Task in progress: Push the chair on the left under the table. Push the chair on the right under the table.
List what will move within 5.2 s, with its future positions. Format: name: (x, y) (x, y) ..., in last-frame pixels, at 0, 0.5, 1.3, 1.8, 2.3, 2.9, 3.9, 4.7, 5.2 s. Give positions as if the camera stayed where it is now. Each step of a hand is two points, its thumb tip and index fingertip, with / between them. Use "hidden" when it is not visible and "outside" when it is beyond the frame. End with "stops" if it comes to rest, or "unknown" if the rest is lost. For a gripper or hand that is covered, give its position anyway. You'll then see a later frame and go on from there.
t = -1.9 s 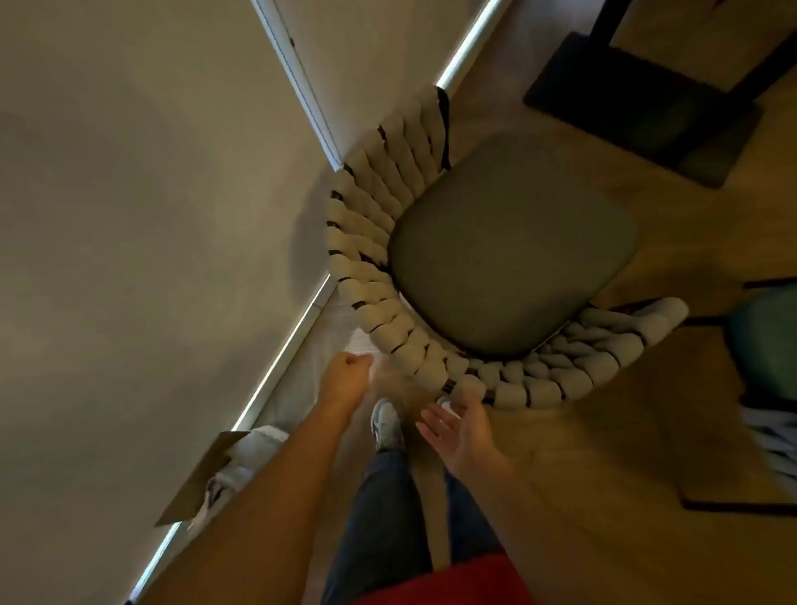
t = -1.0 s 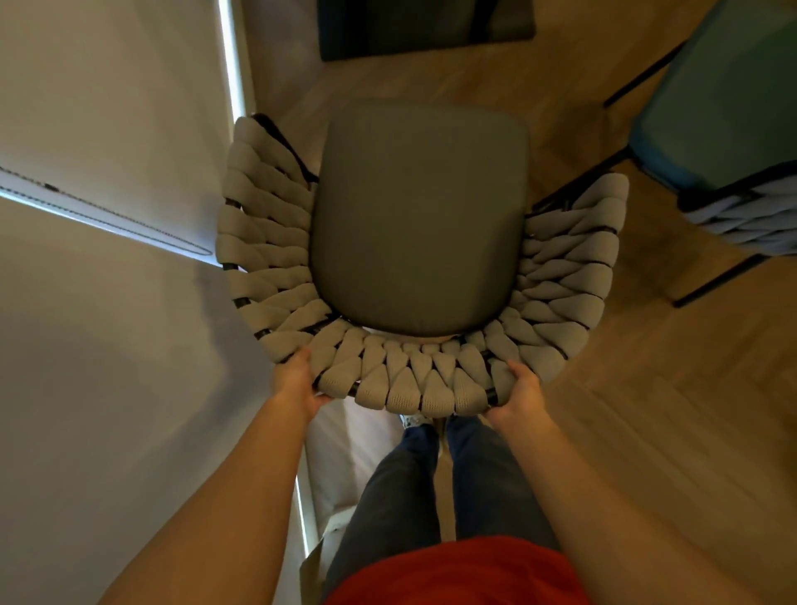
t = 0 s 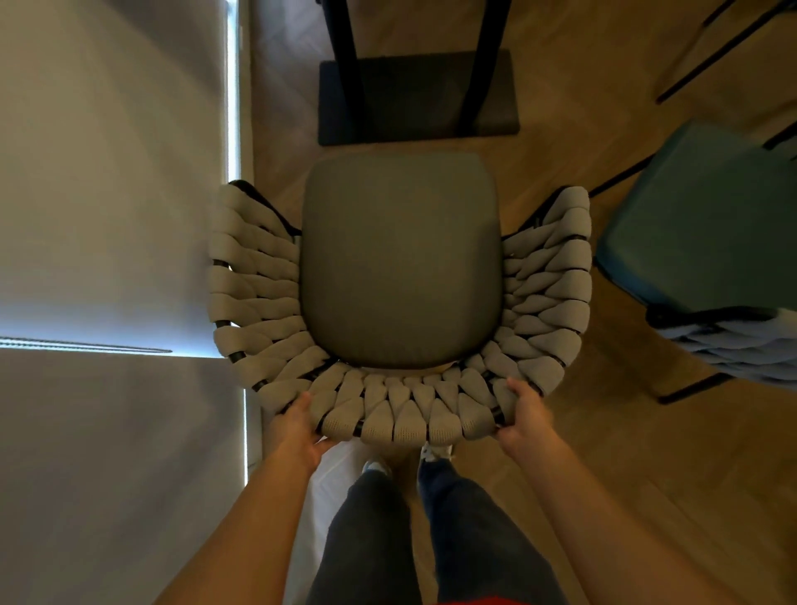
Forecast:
olive-seat chair with woven back: (401, 287) (400, 221) (381, 154) (381, 154) (370, 158) stops
left hand: (310, 392)/(309, 390) (324, 303)/(325, 310) (306, 198)/(306, 214) (309, 186)/(307, 210) (390, 221)/(389, 240) (618, 305)/(619, 318) outside outside outside
right hand: (502, 378)/(502, 375) (501, 281)/(505, 286) (471, 175)/(476, 185) (480, 160)/(483, 177) (560, 210)/(556, 229) (778, 369)/(753, 369) outside outside outside

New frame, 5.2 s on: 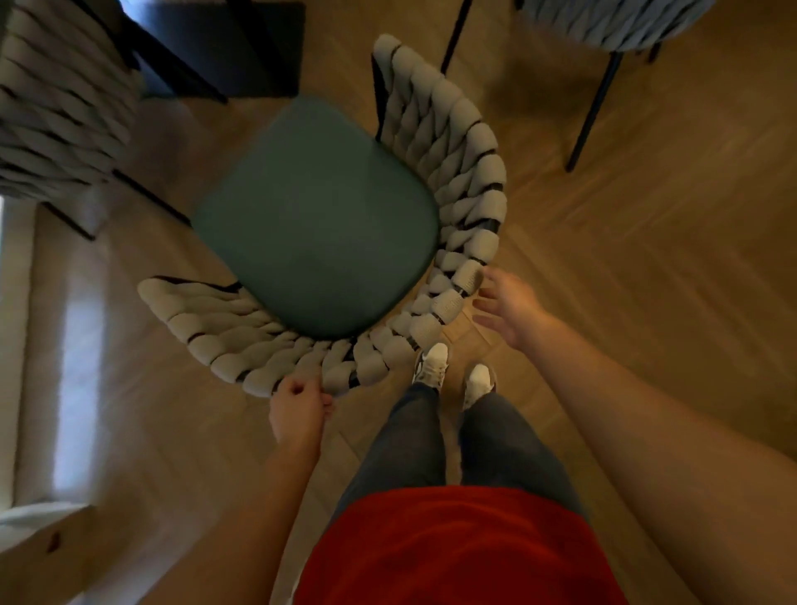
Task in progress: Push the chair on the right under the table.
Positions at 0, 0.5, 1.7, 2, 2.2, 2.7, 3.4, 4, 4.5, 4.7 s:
green-seat chair with woven back: (342, 237) (343, 236) (271, 170) (258, 138) (244, 125) (211, 102) (207, 102) (222, 111) (231, 103) (234, 101)
left hand: (310, 381)/(320, 388) (334, 365)/(338, 372) (230, 288)/(222, 291) (189, 243)/(180, 249) (168, 222)/(161, 229) (117, 186)/(114, 188) (102, 171)/(98, 175) (102, 178)/(99, 179) (101, 160)/(99, 163) (103, 157)/(101, 161)
right hand: (481, 268)/(482, 273) (455, 255)/(464, 259) (375, 208)/(374, 216) (339, 182)/(341, 195) (323, 172)/(321, 182) (263, 162)/(272, 171) (242, 156)/(255, 166) (249, 176)/(265, 188) (245, 160)/(254, 170) (246, 151)/(256, 166)

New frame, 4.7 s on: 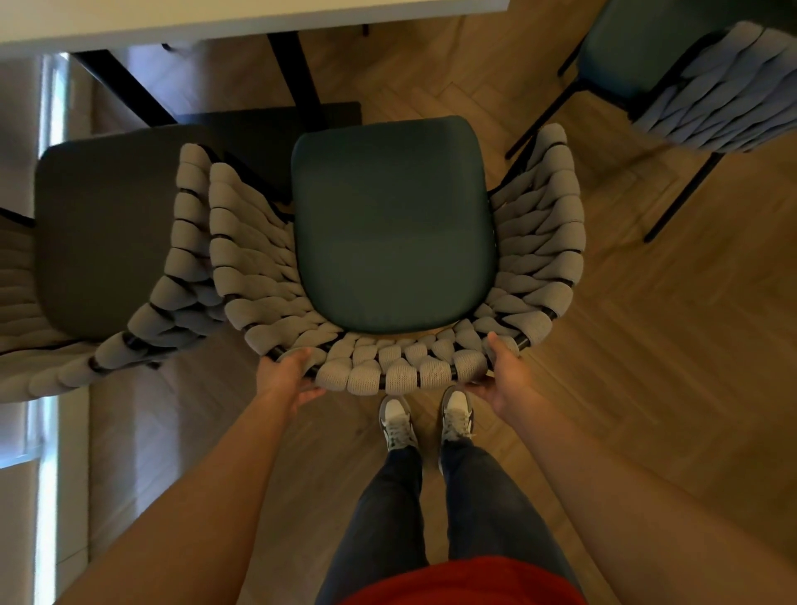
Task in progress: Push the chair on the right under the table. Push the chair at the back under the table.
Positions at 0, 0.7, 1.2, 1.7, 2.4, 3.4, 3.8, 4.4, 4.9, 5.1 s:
green-seat chair with woven back: (396, 250) (438, 219) stops
left hand: (309, 353)/(291, 349) (305, 331)/(312, 344) (468, 311)/(476, 323) (699, 261)/(710, 273) outside outside outside outside outside outside
right hand: (484, 334)/(478, 340) (524, 329)/(506, 332) (634, 339)/(607, 343) outside outside outside outside outside outside outside

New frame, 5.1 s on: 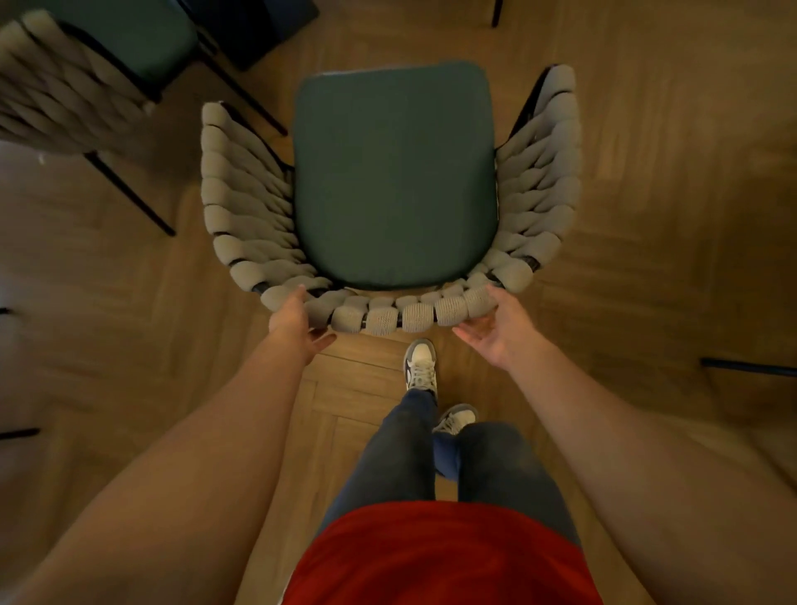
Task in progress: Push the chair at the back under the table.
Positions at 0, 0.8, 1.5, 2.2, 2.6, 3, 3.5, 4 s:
green-seat chair with woven back: (396, 200) (401, 184) (384, 138) (361, 81) (346, 55) (341, 49) (340, 46) (346, 40)
left hand: (309, 286)/(304, 306) (343, 267)/(337, 292) (359, 192)/(360, 220) (340, 99)/(343, 134) (334, 62)/(338, 94) (325, 48)/(331, 84) (310, 46)/(327, 74) outside/(360, 2)
right hand: (481, 288)/(477, 296) (517, 222)/(512, 241) (513, 104)/(521, 122) outside/(484, 27) outside outside outside outside

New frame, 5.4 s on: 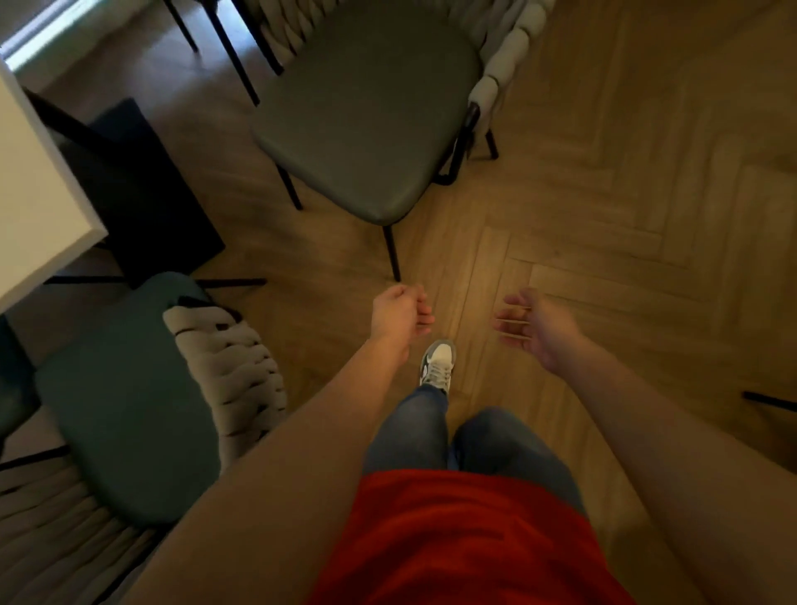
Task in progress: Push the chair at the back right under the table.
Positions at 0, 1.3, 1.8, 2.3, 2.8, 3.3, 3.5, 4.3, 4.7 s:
olive-seat chair with woven back: (386, 100) (386, 100) (386, 100) (371, 98) (385, 102) (388, 107) (385, 106) (297, 96) (267, 104)
left hand: (418, 289)/(426, 297) outside outside outside outside outside outside outside/(406, 12) outside/(362, 22)
right hand: (519, 289)/(501, 302) outside outside outside outside outside outside outside outside

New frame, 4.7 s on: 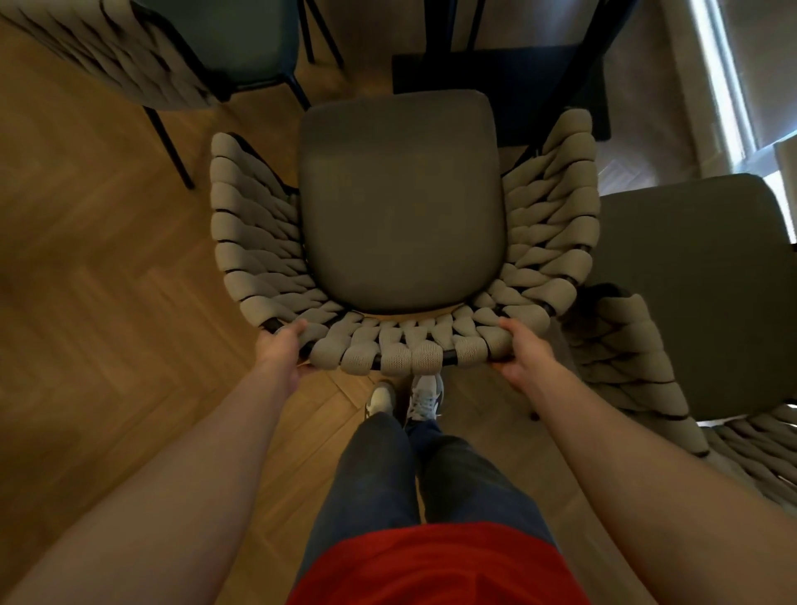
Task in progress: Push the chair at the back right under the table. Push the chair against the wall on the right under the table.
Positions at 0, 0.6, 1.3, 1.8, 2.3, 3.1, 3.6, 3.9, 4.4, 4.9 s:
olive-seat chair with woven back: (403, 227) (399, 192) (390, 183) stops
olive-seat chair with woven back: (691, 318) (691, 318) (691, 318) (691, 318) (691, 318) (691, 318) (691, 318) (683, 317) (671, 316) (693, 316)
left hand: (307, 323)/(295, 323) (305, 275)/(293, 279) (332, 299)/(338, 329) (420, 358)/(420, 374) (551, 448)/(541, 461) (686, 459)/(682, 486) (742, 485)/(729, 492) outside/(788, 517) outside outside
right hand: (491, 322)/(499, 327) (484, 269)/(497, 278) (491, 308)/(493, 313) (524, 394)/(513, 393) (675, 504)/(654, 494) outside outside outside outside outside

